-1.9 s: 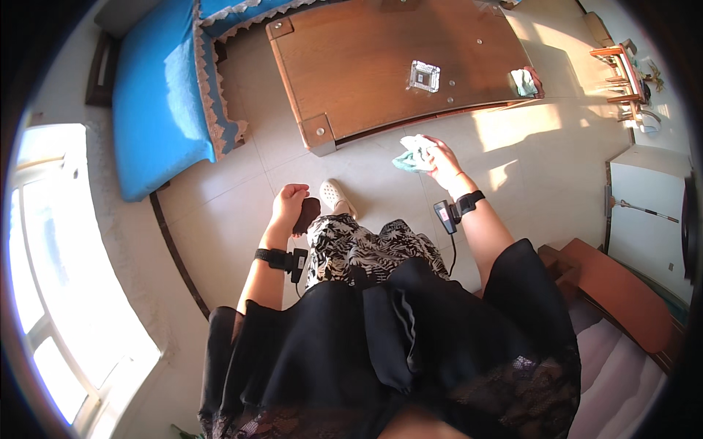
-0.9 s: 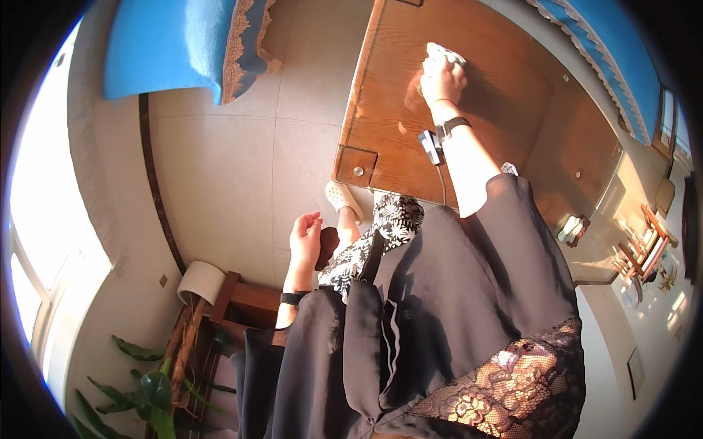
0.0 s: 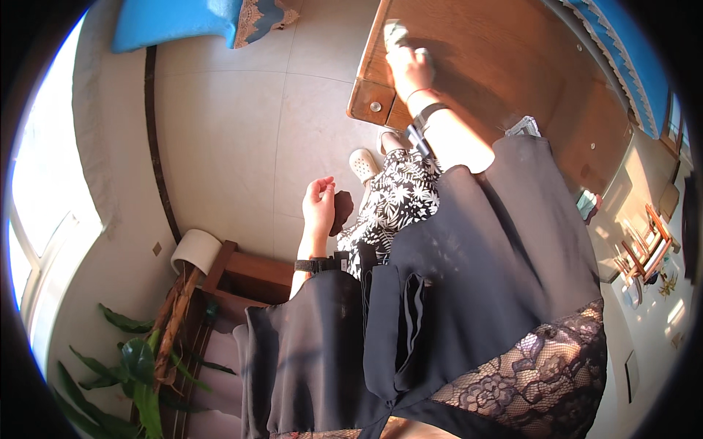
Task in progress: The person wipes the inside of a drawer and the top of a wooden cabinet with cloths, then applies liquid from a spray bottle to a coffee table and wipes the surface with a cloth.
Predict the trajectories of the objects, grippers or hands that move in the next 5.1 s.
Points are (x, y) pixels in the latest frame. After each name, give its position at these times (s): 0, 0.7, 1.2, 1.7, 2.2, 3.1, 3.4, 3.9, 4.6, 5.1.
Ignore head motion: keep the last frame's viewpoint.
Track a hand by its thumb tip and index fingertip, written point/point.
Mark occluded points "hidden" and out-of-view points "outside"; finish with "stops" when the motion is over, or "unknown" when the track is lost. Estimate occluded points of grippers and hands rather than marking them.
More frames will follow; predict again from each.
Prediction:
light teal cloth: (394, 35) (517, 183) (527, 170) (545, 144) (456, 144) (489, 133) (450, 152) (485, 163) (502, 194) (510, 161)
dark brown cloth: (341, 211) (380, 186) (473, 145) (448, 159) (352, 144) (429, 131) (418, 133) (414, 139) (476, 169) (443, 156)
square glass ashtray: (524, 128) (524, 128) (511, 131) (486, 131) (382, 106) (454, 104) (456, 100) (450, 108) (443, 112) (443, 112)
left hand: (331, 188)/(332, 182) (399, 155)/(391, 155) (483, 128)/(469, 113) (448, 136)/(436, 128) (357, 117)/(348, 115) (431, 109)/(421, 108) (422, 116)/(407, 111) (417, 116)/(414, 97) (484, 167)/(483, 162) (444, 144)/(445, 143)
right hand: (402, 66)/(402, 62) (525, 184)/(524, 180) (524, 176)/(534, 172) (540, 142)/(547, 138) (470, 144)/(467, 141) (493, 136)/(494, 126) (453, 146)/(447, 142) (502, 161)/(499, 158) (508, 194)/(508, 188) (508, 158)/(513, 151)

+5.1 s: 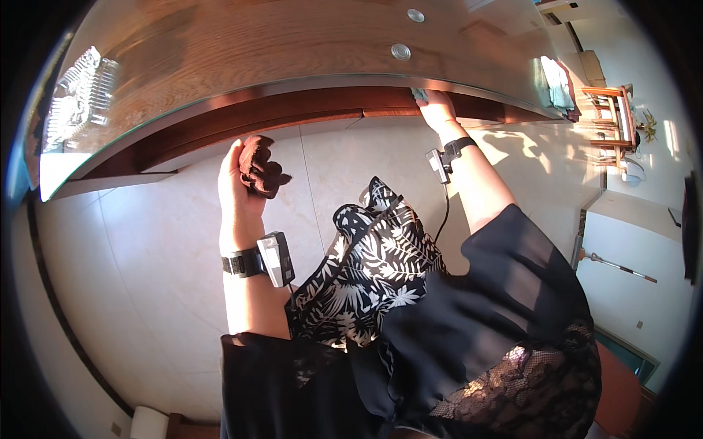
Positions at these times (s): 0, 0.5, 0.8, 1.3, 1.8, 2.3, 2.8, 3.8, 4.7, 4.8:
light teal cloth: (421, 97) (343, 106) (372, 117) (412, 105) (447, 96) (388, 124) (403, 123) (335, 125) (407, 144) (407, 144)
dark brown cloth: (261, 167) (273, 163) (283, 159) (266, 173) (277, 172) (283, 164) (281, 169) (284, 166) (291, 174) (290, 174)
wooden drawer: (434, 116) (434, 116) (434, 116) (434, 116) (434, 116) (434, 116) (434, 116) (434, 116) (399, 112) (399, 113)
left hand: (242, 145)/(248, 142) (270, 135)/(278, 137) (263, 138)/(271, 136) (248, 146)/(261, 149) (261, 137)/(270, 139) (269, 132)/(282, 138) (275, 136)/(289, 145) (270, 135)/(270, 132) (299, 148)/(298, 108) (298, 148)/(298, 109)
right hand: (413, 94)/(415, 78) (361, 115)/(366, 119) (409, 113)/(401, 111) (384, 74)/(385, 69) (459, 109)/(459, 105) (417, 124)/(418, 124) (393, 124)/(387, 123) (350, 135)/(340, 127) (420, 133)/(420, 103) (420, 130)/(422, 104)

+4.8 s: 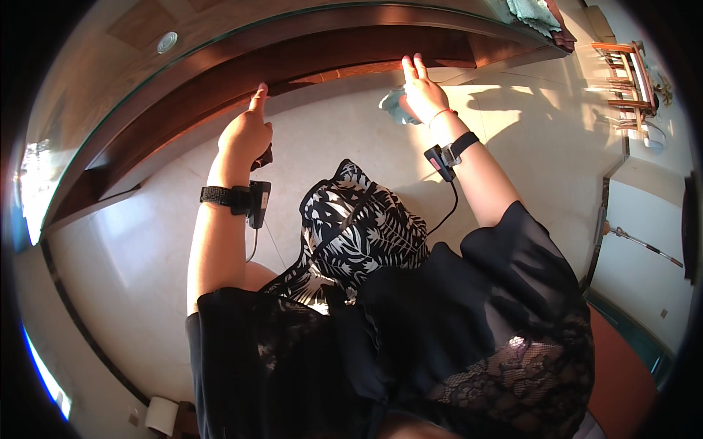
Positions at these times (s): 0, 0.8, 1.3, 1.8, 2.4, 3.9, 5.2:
light teal cloth: (397, 106) (439, 125) (453, 91) (340, 95) (444, 92) (341, 64) (280, 53)
dark brown cloth: (263, 157) (261, 173) (279, 182) (283, 193) (279, 193) (211, 143) (229, 172)
wooden drawer: (371, 72) (373, 114) (381, 114) (365, 120) (367, 113) (419, 57) (419, 57)
wooden drawer: (181, 137) (181, 137) (181, 137) (181, 137) (181, 137) (181, 137) (204, 142)
left hand: (267, 128)/(262, 87) (278, 138)/(274, 153) (294, 145)/(289, 145) (301, 160)/(298, 179) (297, 149)/(296, 170) (177, 121)/(198, 121) (218, 122)/(236, 147)
right hand: (410, 89)/(409, 60) (442, 107)/(437, 105) (456, 85)/(452, 83) (343, 112)/(326, 90) (437, 82)/(431, 86) (352, 38)/(349, 39) (310, 26)/(312, 12)

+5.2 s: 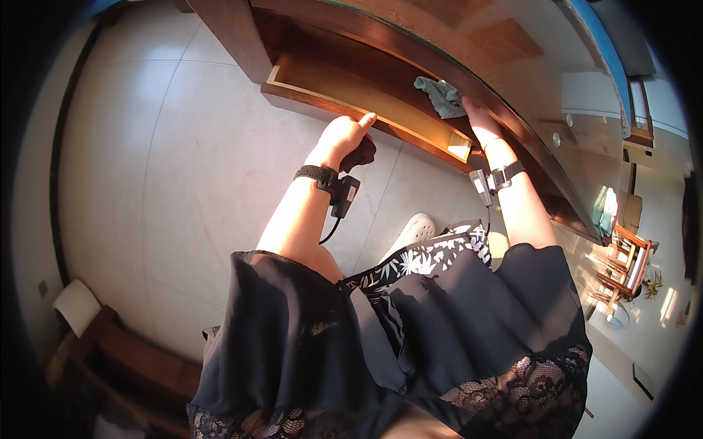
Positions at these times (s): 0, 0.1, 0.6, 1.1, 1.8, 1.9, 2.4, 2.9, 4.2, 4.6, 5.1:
light teal cloth: (442, 98) (427, 92) (371, 57) (428, 90) (440, 157) (436, 159) (423, 145) (324, 103) (466, 200) (443, 165) (311, 87)
dark brown cloth: (359, 153) (351, 160) (338, 167) (335, 175) (325, 164) (321, 167) (308, 171) (307, 166) (356, 145) (370, 132) (292, 143)
wooden drawer: (368, 117) (358, 118) (371, 118) (373, 115) (368, 118) (363, 121) (366, 118) (363, 122) (393, 140) (381, 119) (401, 125)
left hand: (388, 114)/(377, 140) (365, 123)/(357, 152) (347, 126)/(335, 131) (339, 140)/(325, 125) (322, 138)/(322, 118) (316, 140)/(316, 122) (313, 141)/(300, 122) (313, 139)/(282, 117) (356, 121)/(364, 134) (366, 102)/(380, 113) (270, 115)/(285, 114)
right hand: (478, 104)/(484, 94) (429, 92)/(438, 78) (377, 63)/(367, 45) (440, 111)/(425, 95) (443, 163)/(440, 161) (441, 159)/(436, 158) (420, 152)/(419, 150) (332, 111)/(322, 111) (461, 203)/(458, 202) (444, 164)/(440, 156) (345, 93)/(327, 84)

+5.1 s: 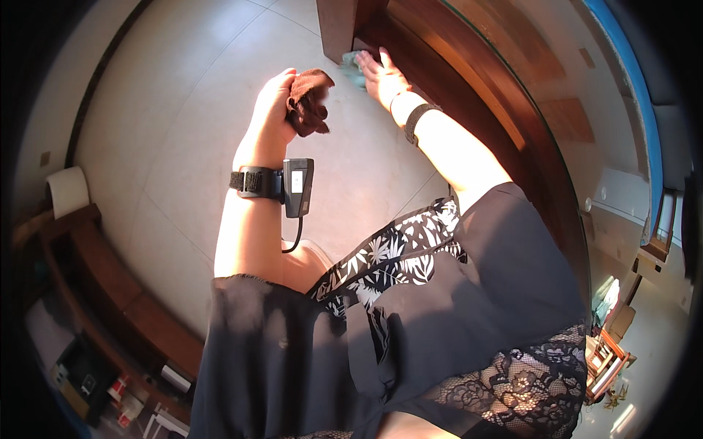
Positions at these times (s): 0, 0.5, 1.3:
light teal cloth: (354, 68) (482, 202) (400, 63)
dark brown cloth: (310, 102) (332, 96) (321, 90)
left hand: (299, 67)/(314, 72) (322, 62)/(336, 71) (298, 74)/(309, 72)
right hand: (384, 85)/(370, 71) (482, 213)/(481, 209) (419, 69)/(406, 61)

